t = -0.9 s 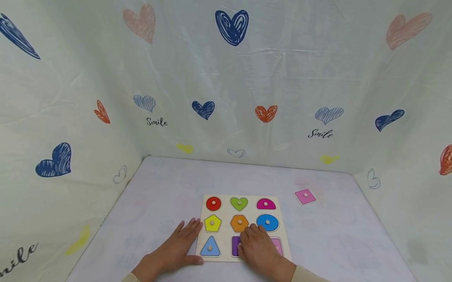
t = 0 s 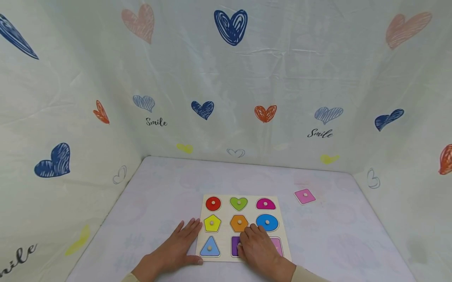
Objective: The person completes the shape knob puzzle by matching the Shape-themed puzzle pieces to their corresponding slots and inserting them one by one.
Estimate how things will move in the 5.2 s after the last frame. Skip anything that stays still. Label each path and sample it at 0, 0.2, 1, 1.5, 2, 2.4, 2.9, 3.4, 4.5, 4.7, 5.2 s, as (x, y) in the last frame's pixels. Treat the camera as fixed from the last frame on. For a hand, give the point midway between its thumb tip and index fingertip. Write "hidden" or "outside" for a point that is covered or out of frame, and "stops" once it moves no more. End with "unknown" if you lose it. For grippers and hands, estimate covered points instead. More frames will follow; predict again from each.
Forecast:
pink rectangle puzzle piece: (305, 197) (305, 197) (305, 197) (305, 197) (305, 197) (304, 196) (305, 196) (306, 199) (294, 210) (287, 217) (273, 240)
right hand: (239, 247) (239, 247) (246, 235) (273, 209) (301, 196) (307, 197) (307, 198) (311, 200) (296, 211) (289, 219) (274, 240)

